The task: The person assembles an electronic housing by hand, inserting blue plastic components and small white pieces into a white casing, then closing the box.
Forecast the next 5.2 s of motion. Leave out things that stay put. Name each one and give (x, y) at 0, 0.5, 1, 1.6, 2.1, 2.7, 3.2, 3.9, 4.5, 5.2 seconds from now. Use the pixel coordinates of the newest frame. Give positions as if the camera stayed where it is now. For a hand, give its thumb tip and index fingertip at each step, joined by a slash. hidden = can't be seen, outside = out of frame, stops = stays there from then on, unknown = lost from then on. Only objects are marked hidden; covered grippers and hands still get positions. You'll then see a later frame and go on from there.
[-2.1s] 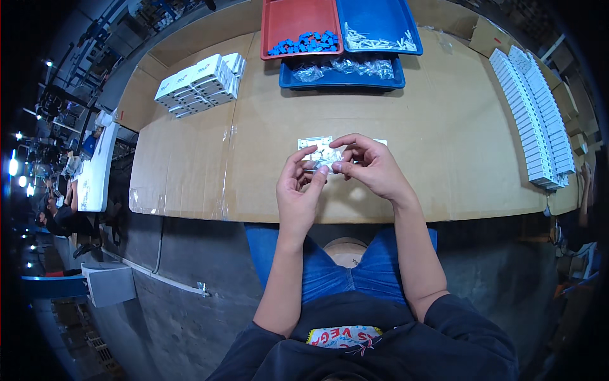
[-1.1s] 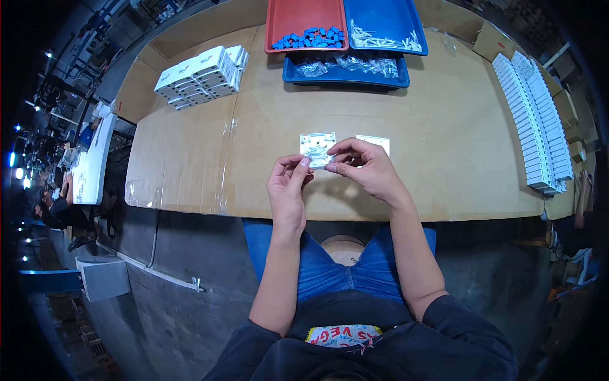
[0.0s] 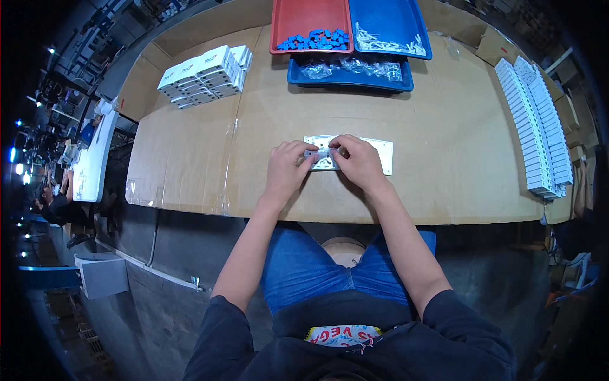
small blue plastic connector: hidden hidden hidden hidden hidden hidden hidden (332, 38) outside (365, 71)
left hand: (314, 158)/(313, 150) (312, 157)/(311, 152) (316, 173)/(313, 161) (314, 169)/(310, 161) (314, 172)/(312, 160) (319, 176)/(317, 160) (321, 178)/(317, 164) (324, 182)/(312, 150) (324, 183)/(311, 152) (321, 179)/(307, 144)
right hand: (334, 152)/(334, 149) (332, 155)/(333, 151) (335, 159)/(336, 155) (336, 160)/(332, 158) (336, 161)/(331, 161) (340, 161)/(340, 159) (344, 147)/(343, 145) (334, 38)/(330, 30) outside (374, 72)/(371, 71)

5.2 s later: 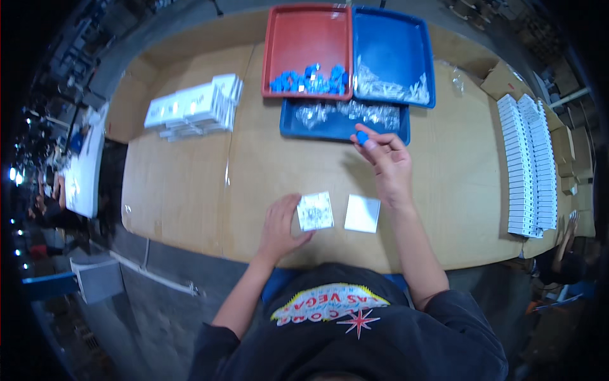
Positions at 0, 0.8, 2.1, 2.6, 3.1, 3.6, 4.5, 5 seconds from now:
white square casing base: (315, 211) (308, 214) (309, 208) (315, 208) (312, 205) (311, 202) (332, 215) (338, 215)
white casing lid with logo: (363, 213) (363, 213) (354, 216) (361, 210) (364, 198) (359, 191) (363, 183) (348, 195)
small clear bag of hardware: (315, 213) hidden (308, 210) (315, 209) (311, 207) (309, 202) (331, 212) (336, 213)
small blue plastic connector: (362, 138) (303, 203) (303, 193) (306, 193) (304, 188) (319, 192) (349, 226) (354, 225)
left hand: (310, 230)/(298, 198) (312, 230)/(293, 192) (309, 232)/(289, 196) (326, 234)/(301, 198) (319, 225)/(294, 191) (304, 212)/(279, 179) (304, 198)/(345, 198) (310, 198)/(344, 196)
right hand: (371, 144)/(368, 139) (308, 211)/(306, 200) (341, 208)/(338, 194) (365, 231)/(365, 209) (378, 198)/(381, 196) (352, 209)/(366, 175) (375, 168)/(353, 158) (351, 190)/(336, 182)

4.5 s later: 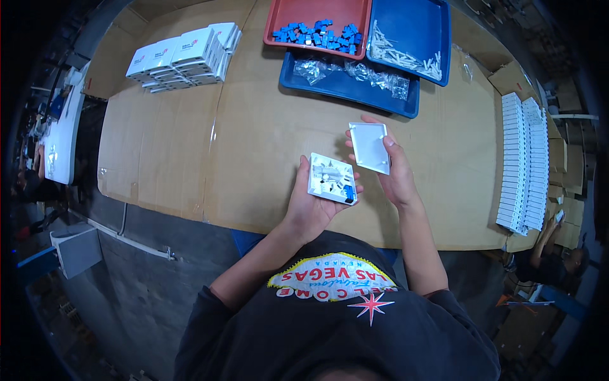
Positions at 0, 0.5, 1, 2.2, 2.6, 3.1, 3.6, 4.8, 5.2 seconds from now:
white square casing base: (332, 179) (337, 180) (336, 180) (337, 182) (332, 182) (327, 179) (337, 168) (341, 162) (348, 166)
white casing lid with logo: (370, 148) (351, 159) (337, 166) (337, 167) (336, 174) (330, 179) (339, 176) (345, 171) (350, 176)
left hand: (302, 157)/(347, 162) (309, 158)/(346, 159) (308, 159)/(345, 159) (317, 156)/(348, 158) (313, 155)/(343, 154) (314, 152)/(338, 150) (339, 178)/(332, 137) (331, 175)/(315, 127) (341, 185)/(339, 155)
right hand: (388, 133)/(362, 120) (360, 154)/(341, 143) (344, 168)/(329, 156) (340, 167)/(327, 159) (335, 184)/(322, 160) (333, 209)/(317, 165) (360, 164)/(355, 132) (349, 182)/(358, 143) (356, 186)/(360, 152)

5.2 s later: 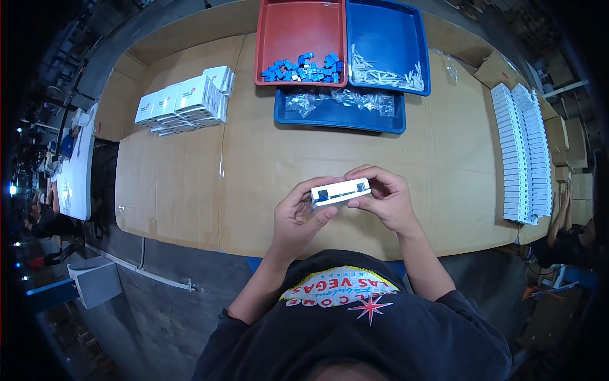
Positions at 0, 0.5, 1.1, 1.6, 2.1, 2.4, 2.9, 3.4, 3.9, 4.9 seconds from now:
white square casing base: (340, 190) (341, 195) (341, 194) (343, 183) (334, 187) (334, 189) (334, 193) (335, 180) (337, 191) (338, 171)
white casing lid with logo: (342, 199) (343, 204) (343, 202) (345, 192) (340, 197) (340, 198) (340, 202) (334, 189) (339, 199) (344, 174)
left hand: (335, 207)/(331, 181) (334, 214)/(328, 188) (336, 211)/(329, 184) (335, 209)/(327, 183) (332, 204)/(327, 186) (332, 203)/(329, 187) (332, 205)/(326, 194) (320, 195)/(306, 170) (333, 206)/(329, 187) (320, 182)/(333, 174)
right hand: (349, 206)/(349, 176) (349, 213)/(347, 183) (349, 209)/(349, 186) (364, 185)/(358, 167) (347, 192)/(343, 165) (348, 191)/(345, 168) (348, 195)/(346, 174) (347, 198)/(347, 174) (350, 206)/(348, 184) (359, 169)/(349, 158)

